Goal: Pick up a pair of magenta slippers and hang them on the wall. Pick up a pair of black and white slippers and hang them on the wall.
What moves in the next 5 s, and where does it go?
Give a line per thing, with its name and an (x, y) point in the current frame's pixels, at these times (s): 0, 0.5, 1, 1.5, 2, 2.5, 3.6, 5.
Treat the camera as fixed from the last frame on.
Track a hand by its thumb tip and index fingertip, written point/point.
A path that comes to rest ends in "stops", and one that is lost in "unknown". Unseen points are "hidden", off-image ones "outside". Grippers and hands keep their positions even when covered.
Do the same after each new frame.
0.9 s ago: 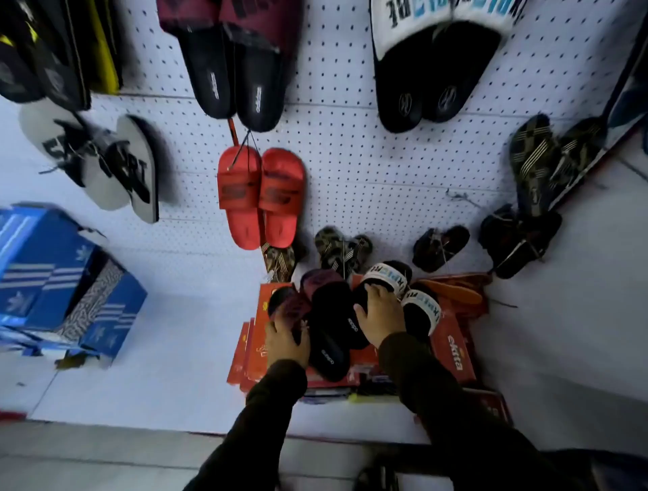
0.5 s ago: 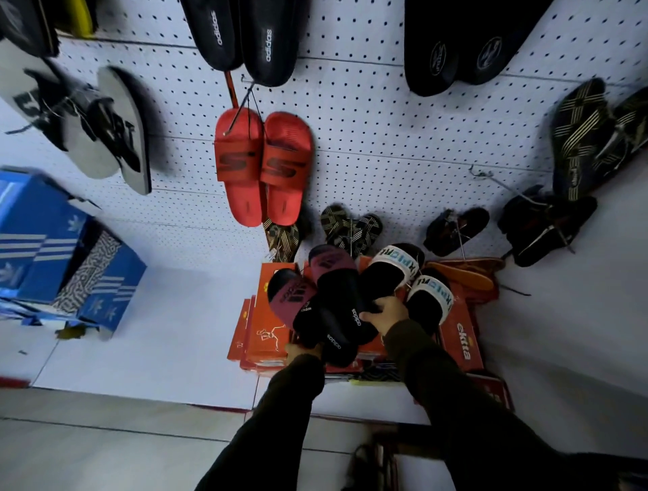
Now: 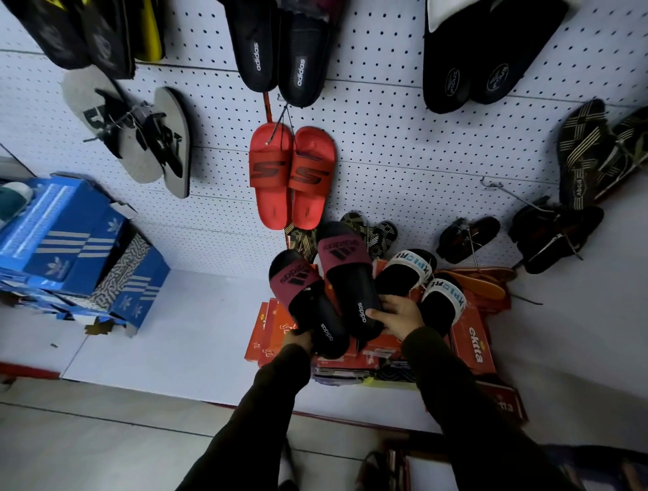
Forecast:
magenta and black slipper: (308, 303) (249, 181) outside (220, 4) (225, 1) stops
magenta and black slipper: (349, 278) (332, 162) outside (299, 8) stops
black and white slipper: (404, 273) (404, 273) hidden hidden hidden (403, 277) (411, 239) (477, 14)
black and white slipper: (441, 303) (441, 303) hidden hidden hidden (437, 313) (469, 261) (579, 17)
left hand: (314, 336)/(310, 335) (246, 228)/(239, 219) (169, 22)/(156, 8) (209, 71)/(205, 65) (277, 171)/(265, 166) (373, 287)/(362, 280) (389, 293)/(378, 277) (455, 97)/(427, 76)
right hand: (368, 316)/(375, 301) (342, 227)/(352, 205) (322, 51)/(344, 24) (310, 102)/(327, 85) (336, 181)/(348, 168) (425, 329)/(443, 330) (451, 315)/(465, 295) (558, 98)/(602, 61)

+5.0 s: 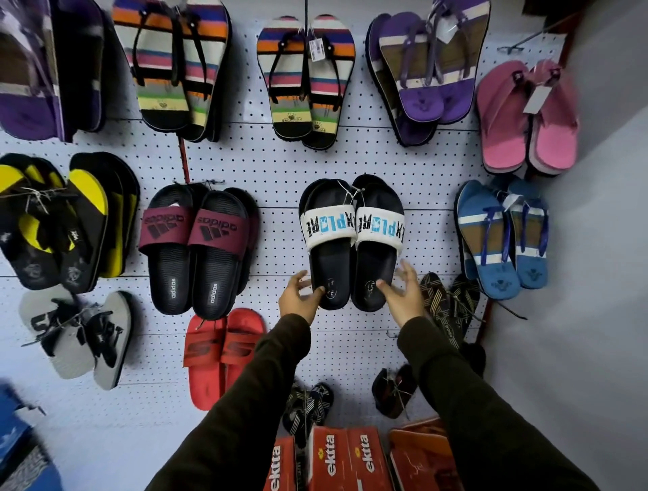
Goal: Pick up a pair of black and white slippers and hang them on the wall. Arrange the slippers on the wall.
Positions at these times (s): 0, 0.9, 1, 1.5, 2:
magenta and black slipper: (168, 248) (168, 248) (168, 248) (167, 230) (172, 228)
magenta and black slipper: (219, 253) (219, 253) (219, 253) (209, 240) (212, 237)
black and white slipper: (377, 243) (369, 230) (366, 230) (356, 232) (356, 232)
left hand: (322, 287)/(306, 275) (316, 247)/(311, 218) (287, 244)/(281, 212) (174, 252)/(176, 227) (190, 258)/(187, 232)
right hand: (380, 283)/(398, 262) (353, 237)/(364, 215) (328, 237)/(340, 214) (193, 260)/(201, 231) (202, 256)/(211, 228)

